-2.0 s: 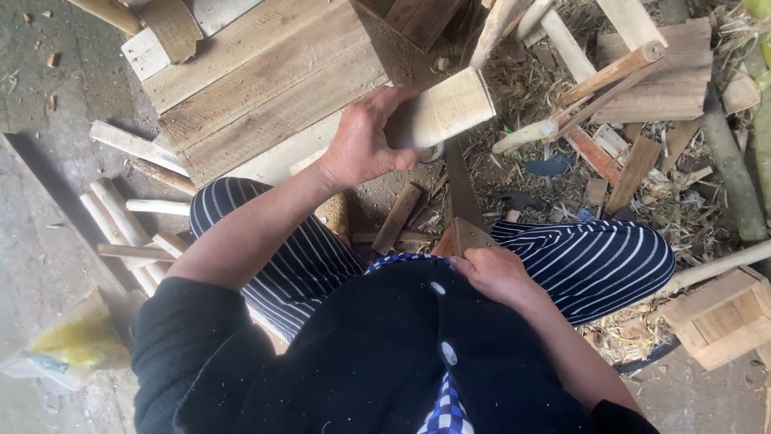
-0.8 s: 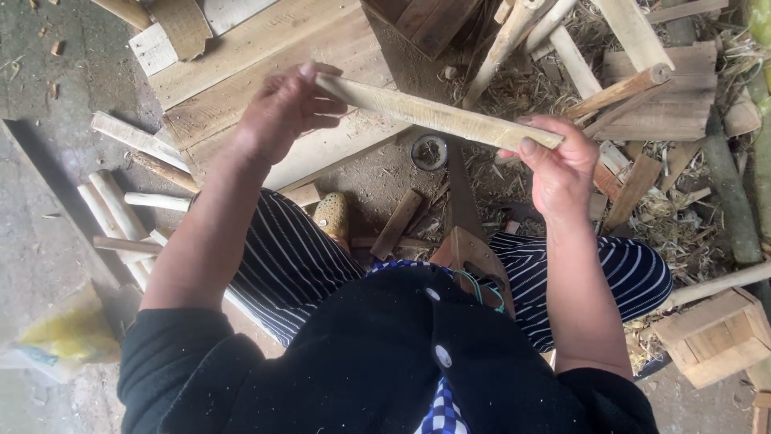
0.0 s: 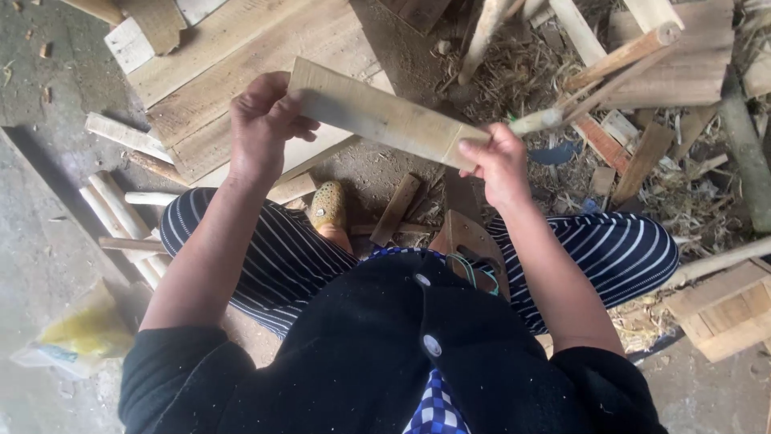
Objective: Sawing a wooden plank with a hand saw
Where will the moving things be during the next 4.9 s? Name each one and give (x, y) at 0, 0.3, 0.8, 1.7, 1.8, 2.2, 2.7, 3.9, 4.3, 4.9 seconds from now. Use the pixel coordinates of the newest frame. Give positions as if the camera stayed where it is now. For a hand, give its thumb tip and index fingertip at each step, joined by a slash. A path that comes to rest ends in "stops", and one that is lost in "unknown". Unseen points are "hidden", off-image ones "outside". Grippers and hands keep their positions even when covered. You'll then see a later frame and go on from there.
short pale wooden plank: (388, 116) (493, 130) (605, 121) (624, 88) (624, 87) stops
left hand: (300, 93)/(302, 94) (405, 141)/(408, 137) (528, 168)/(532, 158) (577, 184)/(540, 136) (574, 186)/(540, 136) (579, 184)/(542, 134) (593, 177)/(544, 131) (593, 148)/(529, 132) (597, 157)/(533, 130) (597, 163)/(537, 134)
right hand: (462, 144)/(475, 139) (567, 130)/(591, 107) (673, 103)/(684, 77) (682, 41)/(690, 37) (680, 38)/(686, 34) (682, 37)/(690, 30) (691, 37)/(692, 31) (685, 32)/(676, 38) (681, 30)/(665, 38) (686, 30)/(670, 36)

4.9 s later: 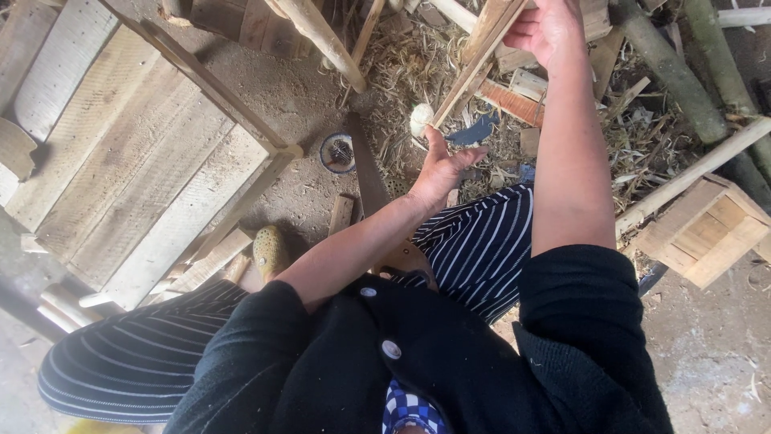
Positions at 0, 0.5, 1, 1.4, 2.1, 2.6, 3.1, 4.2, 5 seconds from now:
short pale wooden plank: (482, 57) (481, 56) (480, 52) (482, 52) (485, 52) (485, 52) (481, 53) (482, 51) (447, 70)
left hand: (476, 150)/(425, 130) (470, 145)/(421, 130) (466, 143)/(418, 130) (468, 146)/(419, 128) (467, 149)/(420, 128) (469, 151)/(419, 130) (472, 147)/(420, 128) (475, 148)/(421, 129) (467, 61)/(450, 59)
right hand: outside outside (531, 2)/outside (522, 4)/outside (518, 3)/outside (519, 4)/outside outside outside (475, 27)/outside

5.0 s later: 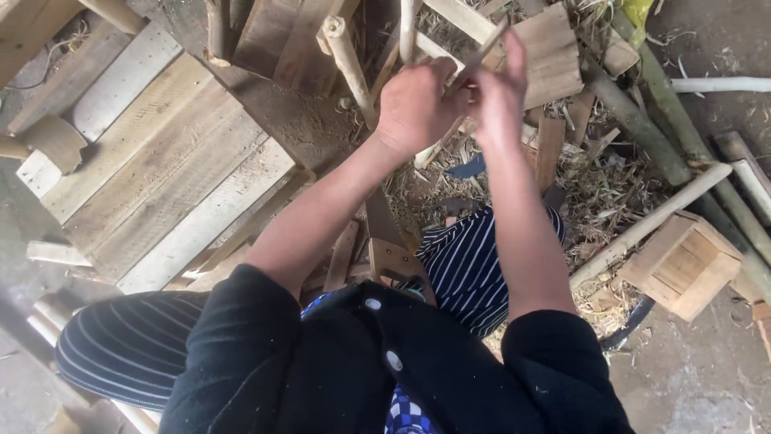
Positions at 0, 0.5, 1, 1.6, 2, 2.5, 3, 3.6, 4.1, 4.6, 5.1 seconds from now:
short pale wooden plank: (448, 95) (390, 119) (378, 123) (245, 122) (204, 144) (203, 156) (205, 155) (202, 157) (215, 152) stops
hand saw with wooden handle: (382, 223) (382, 223) (382, 223) (382, 223) (379, 216) (387, 222) (396, 209) (407, 217) (409, 216) (329, 115) (280, 114)
left hand: (464, 86)/(450, 86) (423, 87)/(420, 84) (381, 88)/(388, 83) (232, 90)/(225, 105) (208, 121)/(199, 120) (214, 120)/(215, 122) (216, 120)/(220, 121) (245, 146)/(223, 117) (257, 143)/(235, 114) stops
right hand: (471, 63)/(502, 26) (432, 73)/(466, 55) (431, 81)/(434, 55) (372, 200)/(372, 184) (369, 265)/(387, 239) (394, 292)/(384, 261) (405, 279)/(417, 233) (415, 292)/(431, 264) (434, 290)/(444, 268) (361, 216)/(368, 207) (305, 205)/(322, 202)

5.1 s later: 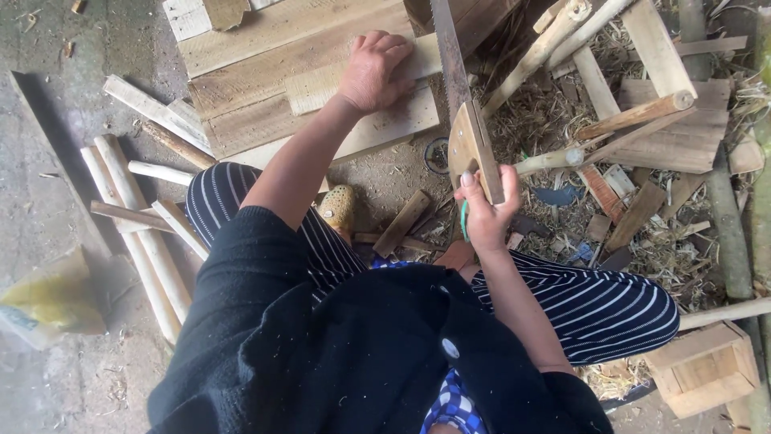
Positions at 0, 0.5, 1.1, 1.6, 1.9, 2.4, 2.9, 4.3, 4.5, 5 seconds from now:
hand saw with wooden handle: (454, 70) (439, 73) (432, 73) (429, 83) (434, 113) (434, 99) (427, 66) (430, 72) (430, 74) (441, 125)
right hand: (466, 175)/(479, 179) (453, 175)/(465, 179) (443, 180)/(449, 189) (439, 197)/(445, 202) (449, 236)/(456, 240) (449, 220)/(455, 226) (439, 172)/(445, 181) (438, 179)/(445, 189) (438, 182)/(446, 193) (456, 250)/(463, 253)

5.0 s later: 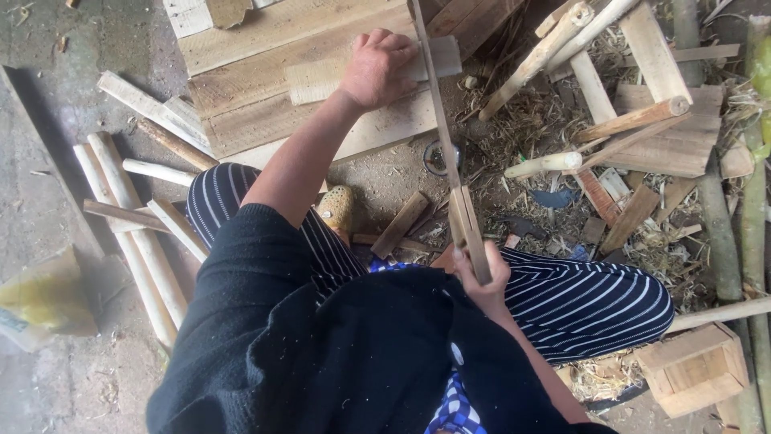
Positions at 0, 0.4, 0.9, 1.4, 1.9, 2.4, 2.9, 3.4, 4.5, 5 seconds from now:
hand saw with wooden handle: (443, 128) (439, 111) (434, 71) (432, 73) (434, 75) (437, 74) (437, 84) (435, 88) (435, 83) (442, 117)
right hand: (457, 252)/(464, 254) (449, 230)/(454, 234) (440, 176)/(446, 184) (439, 184)/(447, 191) (441, 185)/(449, 192) (447, 184)/(452, 191) (451, 198)/(456, 202) (446, 204)/(453, 208) (444, 200)/(450, 207) (452, 238)/(459, 245)

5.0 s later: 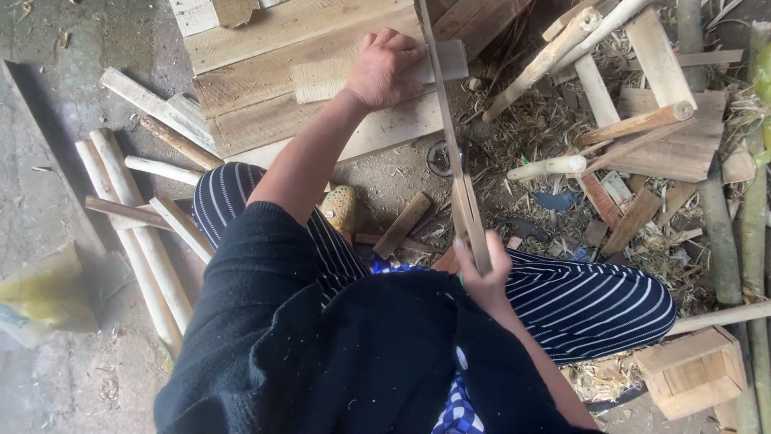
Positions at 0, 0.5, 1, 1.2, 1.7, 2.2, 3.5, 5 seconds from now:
hand saw with wooden handle: (447, 121) (446, 133) (438, 67) (446, 128) (437, 74) (441, 91) (447, 136) (442, 97)
right hand: (456, 241)/(462, 248) (457, 251)/(463, 252) (442, 172)/(448, 176) (458, 247)/(466, 246) (444, 179)/(448, 185) (443, 204)/(448, 212) (457, 257)/(465, 254) (444, 217)/(449, 218)

